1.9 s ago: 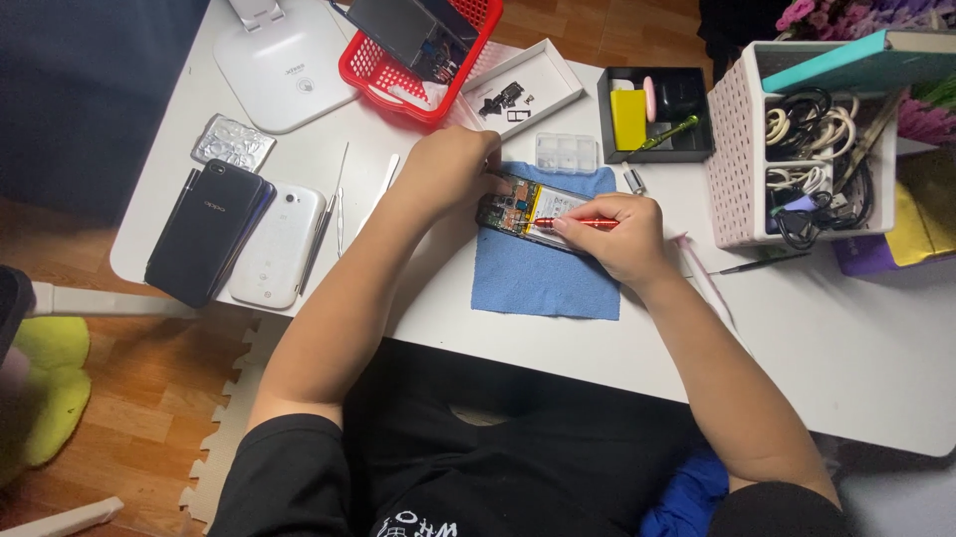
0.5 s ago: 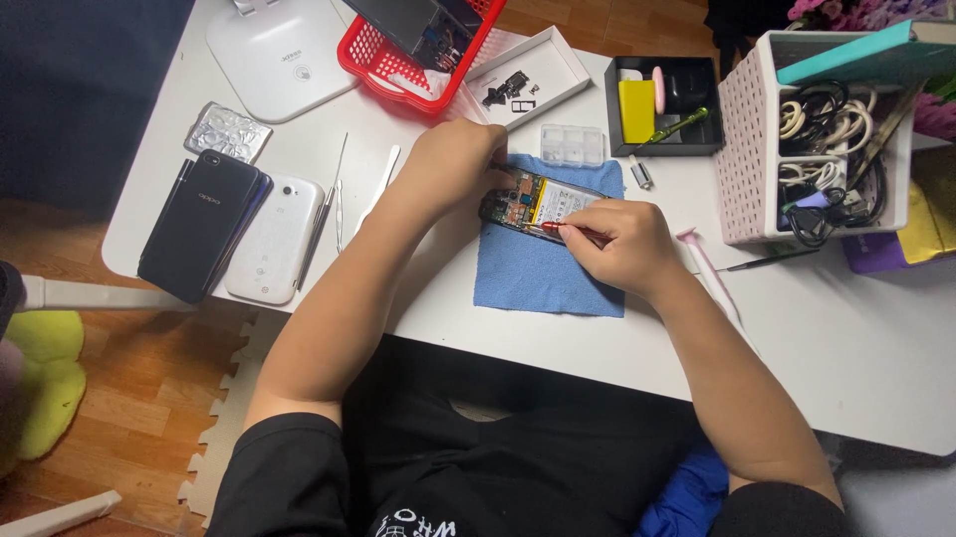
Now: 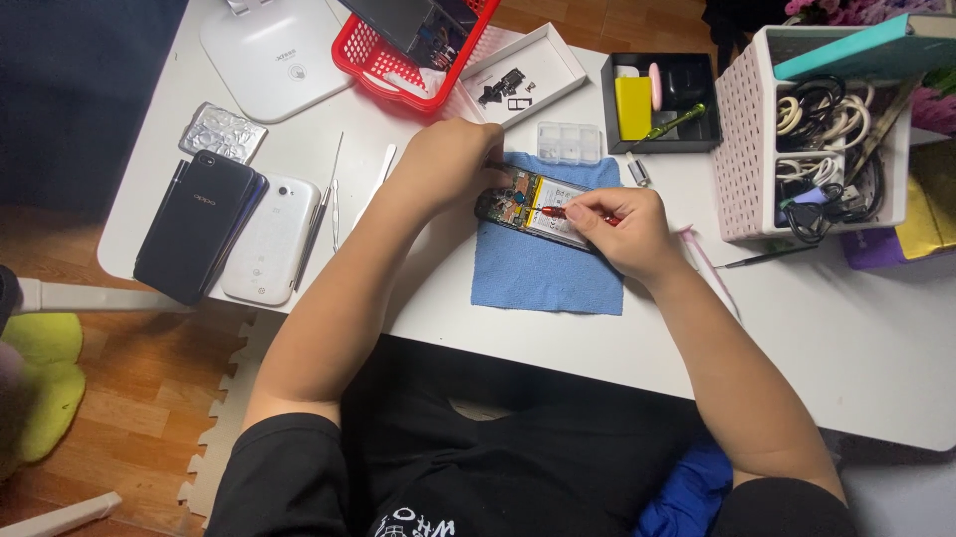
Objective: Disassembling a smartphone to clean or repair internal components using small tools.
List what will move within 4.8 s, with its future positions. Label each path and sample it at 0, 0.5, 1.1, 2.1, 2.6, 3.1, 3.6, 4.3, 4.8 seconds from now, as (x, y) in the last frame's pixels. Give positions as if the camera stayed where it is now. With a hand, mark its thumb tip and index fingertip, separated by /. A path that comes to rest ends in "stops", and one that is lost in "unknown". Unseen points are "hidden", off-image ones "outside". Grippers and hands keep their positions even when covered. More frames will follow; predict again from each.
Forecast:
red precision screwdriver: (580, 215) (587, 206) (585, 207) (580, 206) (570, 208) (567, 206) (566, 206) (584, 189) (583, 188)
left hand: (501, 180)/(493, 160) (511, 219)/(516, 190) (519, 206)/(517, 173) (496, 110)/(493, 109) (484, 173)/(482, 161) (491, 178)/(484, 162) (497, 185)/(487, 157) (501, 185)/(510, 160) (505, 175)/(510, 167)
right hand: (569, 205)/(560, 210) (573, 195)/(566, 200) (570, 195)/(563, 197) (571, 200)/(563, 201) (561, 200)/(553, 194) (555, 198)/(545, 193) (556, 199)/(548, 194) (571, 182)/(568, 173) (567, 183)/(564, 174)

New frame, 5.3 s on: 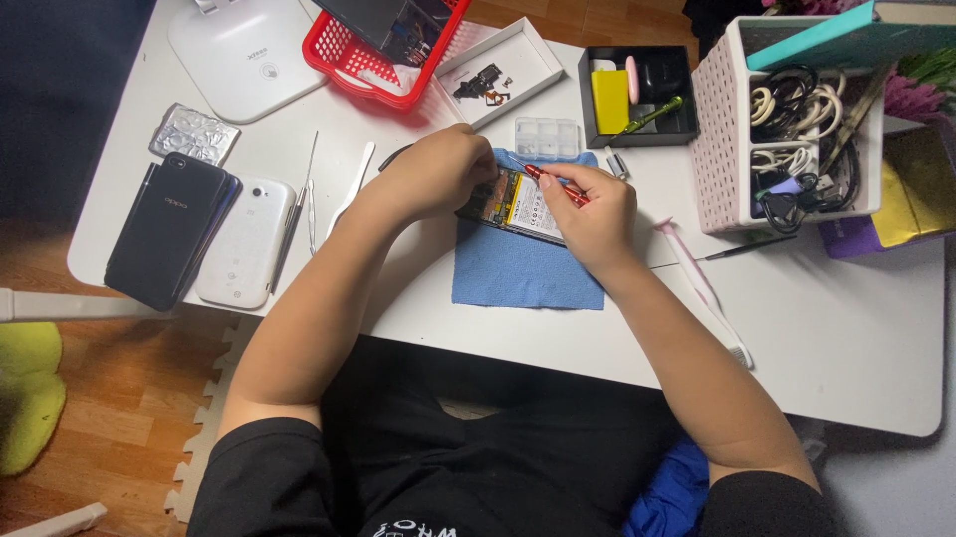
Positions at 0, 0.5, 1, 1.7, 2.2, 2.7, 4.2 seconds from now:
left hand: (486, 172)/(484, 169) (485, 167)/(484, 162) (487, 179)/(485, 170) (483, 177)/(483, 174) (477, 178)/(476, 173) (479, 178)/(478, 176) (462, 186)/(467, 184)

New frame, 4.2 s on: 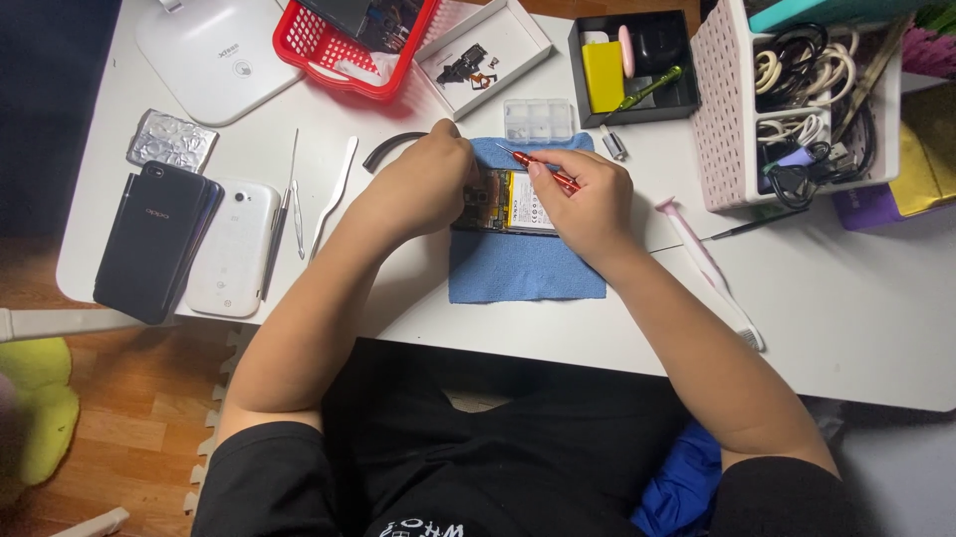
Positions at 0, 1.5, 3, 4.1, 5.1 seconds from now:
red precision screwdriver: (547, 170) (548, 171) (525, 203) (532, 188) (551, 172)
small black camera module: (475, 179) (486, 112) hidden hidden hidden
left hand: (450, 178)/(455, 174) (470, 119)/(458, 81) (453, 176)/(457, 166) (463, 196)/(467, 178) (435, 91)/(446, 77)
right hand: (534, 161)/(528, 154) (537, 167)/(533, 152) (518, 195)/(507, 189) (517, 182)/(506, 175) (540, 169)/(531, 154)

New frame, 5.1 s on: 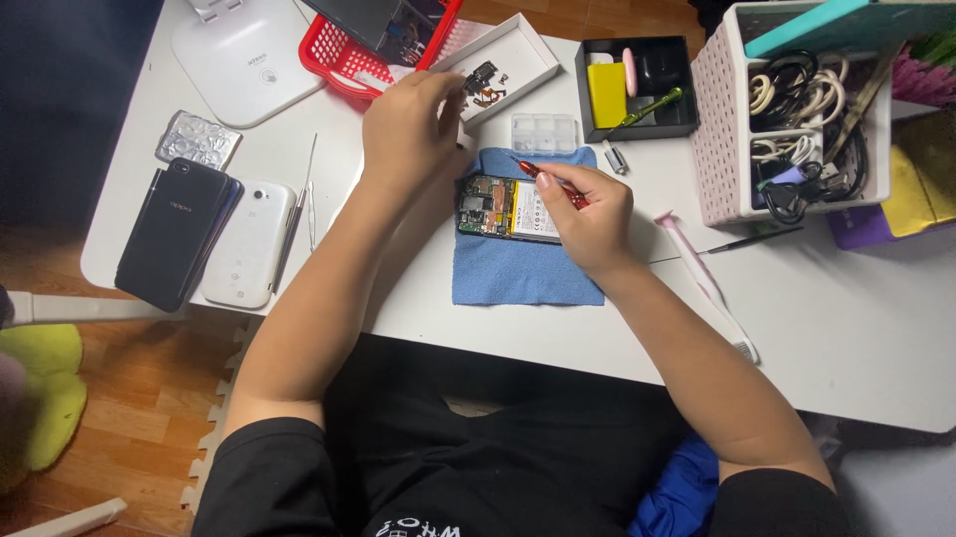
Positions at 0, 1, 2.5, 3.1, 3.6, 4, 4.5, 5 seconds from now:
red precision screwdriver: (554, 182) (567, 154) (549, 176) (535, 147) stops
opened smartphone: (518, 209) (520, 209) (519, 229) stops
left hand: (448, 103)/(458, 91) (480, 184)/(496, 161) (485, 232)/(488, 202) stops
right hand: (543, 179)/(535, 164) (570, 163)/(571, 146) (551, 152)/(551, 169) (545, 114)/(533, 153) (536, 114)/(525, 158) (540, 114)/(526, 158) (532, 115)/(522, 158) (539, 112)/(527, 155)

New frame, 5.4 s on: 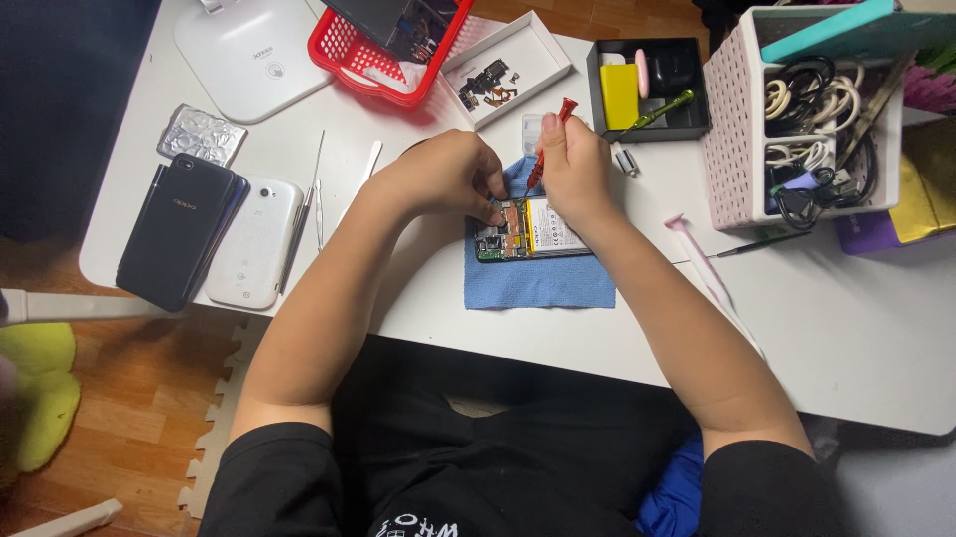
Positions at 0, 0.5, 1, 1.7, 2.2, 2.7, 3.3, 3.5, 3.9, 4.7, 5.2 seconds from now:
red precision screwdriver: (548, 146) (545, 145) (553, 146) (547, 147) (549, 150) (545, 156) (571, 150) (594, 151) (627, 139) (631, 133) (598, 147)
left hand: (495, 228)/(498, 201) (495, 228)/(498, 202) (494, 228)/(497, 202) (506, 220)/(498, 201) (506, 222)/(499, 201) (506, 222)/(499, 199) (513, 223)/(511, 201) (521, 220)/(517, 201) (522, 220)/(513, 206) (512, 206)/(494, 214) (506, 213)/(497, 213)
right hand: (554, 109)/(542, 152) (550, 108)/(537, 155) (561, 108)/(539, 159) (552, 114)/(541, 155) (551, 114)/(536, 164) (550, 124)/(539, 167) (590, 120)/(563, 156) (621, 123)/(580, 157) (664, 110)/(617, 139) (654, 114)/(617, 134) (617, 123)/(587, 155)

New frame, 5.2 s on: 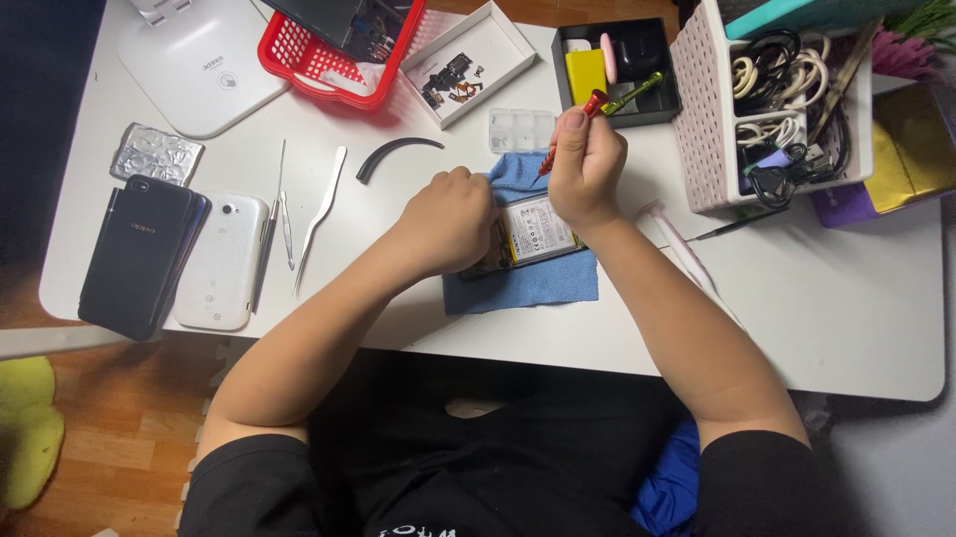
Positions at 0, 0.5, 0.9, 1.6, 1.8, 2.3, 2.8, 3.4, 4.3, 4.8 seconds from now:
red precision screwdriver: (568, 136) (570, 132) (657, 201) (639, 235) (636, 250) (649, 237) (656, 229) (647, 230) (671, 230) (623, 250)
opened smartphone: (517, 236) (522, 234) (529, 232) (537, 225) (535, 228) (534, 222) (522, 231) stops
white phone battery with yellow edge: (536, 230) (536, 230) (536, 230) (557, 222) (555, 222) (556, 216) (482, 78) (475, 95) (416, 178) (394, 165)
left hand: (480, 210)/(472, 210) (480, 212)/(471, 208) (502, 221)/(488, 201) (560, 257)/(550, 188) (561, 256)/(551, 187) (562, 242)/(552, 189) (464, 87)/(476, 65) (457, 94)/(467, 97) (407, 215)/(427, 194) (465, 253)/(446, 195)
right hand: (584, 110)/(558, 145) (583, 111)/(560, 139) (654, 184)/(640, 204) (634, 224)/(626, 239) (619, 235)/(616, 247) (658, 225)/(634, 227) (673, 218)/(647, 219) (657, 216)/(633, 219) (682, 221)/(659, 216) (607, 251)/(617, 224)

